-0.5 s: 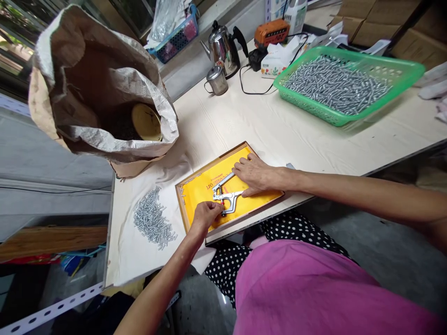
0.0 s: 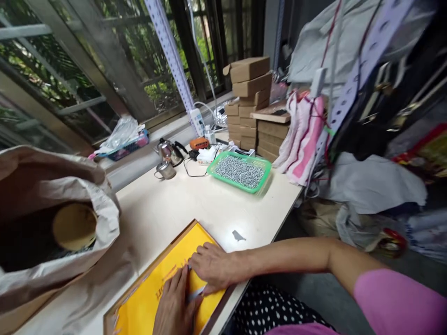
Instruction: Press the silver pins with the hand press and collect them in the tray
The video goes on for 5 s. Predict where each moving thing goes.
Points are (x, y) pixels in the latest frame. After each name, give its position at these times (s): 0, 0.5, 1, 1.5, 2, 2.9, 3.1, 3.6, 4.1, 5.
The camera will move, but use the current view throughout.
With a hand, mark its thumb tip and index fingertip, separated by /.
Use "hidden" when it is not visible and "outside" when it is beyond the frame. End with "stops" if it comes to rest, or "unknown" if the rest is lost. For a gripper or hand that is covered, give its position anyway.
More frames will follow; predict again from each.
silver hand press pliers: (193, 290) (191, 292) (180, 301) (185, 311) (180, 313) (181, 293) (181, 292) (181, 294) stops
small silver pin: hidden hidden hidden hidden outside (175, 325) (167, 327) (172, 325) (173, 327) (176, 334)
left hand: (192, 293)/(188, 270) (192, 291)/(193, 281) (187, 317)/(193, 311) outside outside (173, 327)/(178, 329) outside (174, 319)/(172, 330) (179, 317)/(175, 331) (184, 322)/outside
right hand: (197, 291)/(194, 265) (198, 282)/(201, 283) (187, 262)/(190, 264) (189, 264)/(191, 268) (198, 311)/(201, 305) (195, 283)/(198, 287) (196, 282)/(199, 286) (198, 283)/(199, 290) (198, 283)/(197, 291) (197, 288)/(182, 264)

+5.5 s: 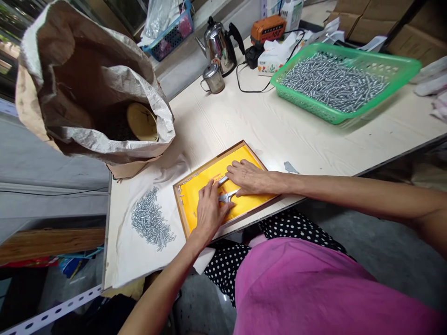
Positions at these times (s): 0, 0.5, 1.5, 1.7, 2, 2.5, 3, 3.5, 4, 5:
silver hand press pliers: (226, 195) (231, 193) (220, 199) (220, 200) (218, 200) (222, 195) (224, 194) (225, 195) (225, 195) (231, 195)
small silver pin: hidden hidden hidden (168, 218) (189, 213) (205, 207) (219, 209) (220, 210) (220, 210) hidden
left hand: (229, 200)/(221, 186) (232, 194)/(232, 192) (163, 225)/(167, 227) (166, 219)/(170, 220) (187, 214)/(190, 215) (205, 208)/(206, 209) (222, 205)/(218, 212) (222, 206)/(218, 214) (223, 210)/(218, 216) (235, 198)/(228, 179)
right hand: (234, 195)/(231, 180) (235, 192)/(235, 190) (230, 174)/(231, 177) (230, 174)/(231, 177) (227, 200)/(230, 195) (237, 192)/(236, 196) (239, 192)/(237, 196) (241, 192)/(236, 196) (240, 193)/(235, 193) (239, 197)/(233, 181)

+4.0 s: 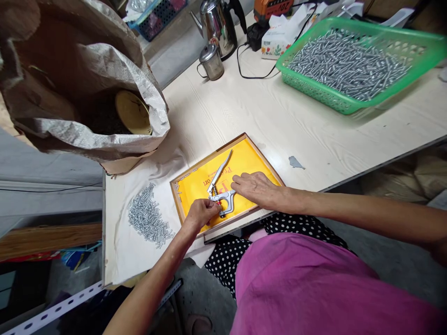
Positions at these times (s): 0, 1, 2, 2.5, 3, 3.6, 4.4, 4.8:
silver hand press pliers: (225, 192) (231, 191) (219, 192) (219, 197) (219, 196) (212, 198) (215, 201) (218, 193)
small silver pin: hidden hidden hidden hidden (152, 206) (169, 219) (177, 223) (212, 208)
left hand: (223, 207)/(218, 214) (236, 194)/(228, 174) (226, 201)/(229, 198) (155, 207)/(160, 211) (152, 209)/(155, 210) (176, 220)/(174, 220) (178, 226)/(178, 224) (212, 209)/(212, 211)
right hand: (241, 189)/(235, 189) (240, 194)/(233, 176) (232, 166)/(234, 168) (234, 166)/(234, 171) (235, 166)/(234, 171) (165, 219)/(172, 217) (202, 202)/(207, 200) (235, 189)/(237, 191)

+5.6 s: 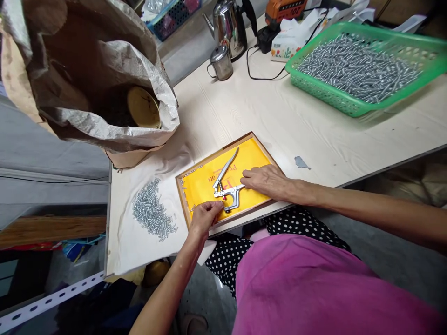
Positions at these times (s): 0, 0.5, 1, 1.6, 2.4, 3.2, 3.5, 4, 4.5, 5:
silver hand press pliers: (231, 188) (231, 187) (232, 189) (232, 190) (239, 185) (221, 194) (221, 196) (221, 192) (235, 188) (235, 187)
small silver pin: hidden hidden hidden hidden hidden hidden hidden (181, 211) (228, 201) (230, 202)
left hand: (227, 200)/(221, 211) (232, 200)/(223, 211) (236, 203)/(225, 211) (230, 203)/(222, 212) (240, 189)/(238, 180) (217, 199)/(219, 197) (172, 216)/(172, 218) (181, 211)/(182, 210) (232, 201)/(227, 206) (236, 198)/(230, 208)
right hand: (248, 183)/(248, 185) (248, 184)/(247, 187) (245, 191)/(233, 169) (243, 189)/(240, 172) (245, 181)/(244, 177) (235, 166)/(239, 167) (233, 172)/(237, 172) (234, 191)/(237, 193) (249, 184)/(249, 188) (249, 185)/(247, 188)

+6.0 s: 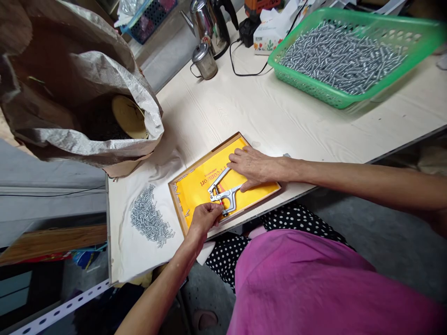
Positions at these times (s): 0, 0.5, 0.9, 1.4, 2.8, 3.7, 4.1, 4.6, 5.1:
silver hand press pliers: (226, 191) (233, 188) (237, 185) (224, 188) (225, 196) stops
small silver pin: hidden hidden hidden hidden (165, 206) (215, 209) (217, 210) stops
left hand: (226, 204)/(222, 215) (238, 190)/(233, 170) (237, 189)/(237, 183) (239, 197)/(242, 196) (165, 208)/(167, 207) (218, 207)/(216, 212) (220, 209)/(217, 216) stops
right hand: (238, 188)/(234, 170) (242, 189)/(236, 173) (243, 182)/(243, 182) (231, 160)/(233, 164) (238, 197)/(240, 197) (237, 195)/(239, 195) (238, 196)/(240, 195) (232, 192)/(225, 173) (237, 198)/(222, 173)

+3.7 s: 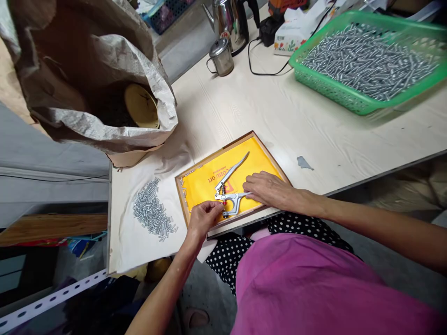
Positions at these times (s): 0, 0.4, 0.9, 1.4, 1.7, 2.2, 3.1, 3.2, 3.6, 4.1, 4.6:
silver hand press pliers: (233, 194) (232, 194) (233, 195) (233, 194) (234, 195) (245, 191) (226, 187) (222, 190) (221, 197) (221, 196) (226, 190)
small silver pin: hidden hidden hidden hidden hidden hidden hidden hidden hidden (161, 204) (201, 199)
left hand: (228, 203)/(223, 209) (228, 206)/(223, 213) (229, 207)/(224, 215) (228, 207)/(222, 215) (233, 204)/(228, 196) (250, 195)/(247, 178) (239, 201)/(240, 198) (239, 205)/(241, 202) (160, 206)/(161, 208) (161, 204)/(162, 207) (200, 199)/(201, 202)
right hand: (246, 194)/(248, 194) (247, 194)/(248, 194) (242, 190)/(235, 170) (246, 197)/(232, 170) (246, 195)/(229, 172) (256, 195)/(254, 179) (245, 173)/(244, 171) (241, 166)/(242, 167) (240, 166)/(239, 168) (237, 170)/(238, 169) (241, 186)/(243, 188)

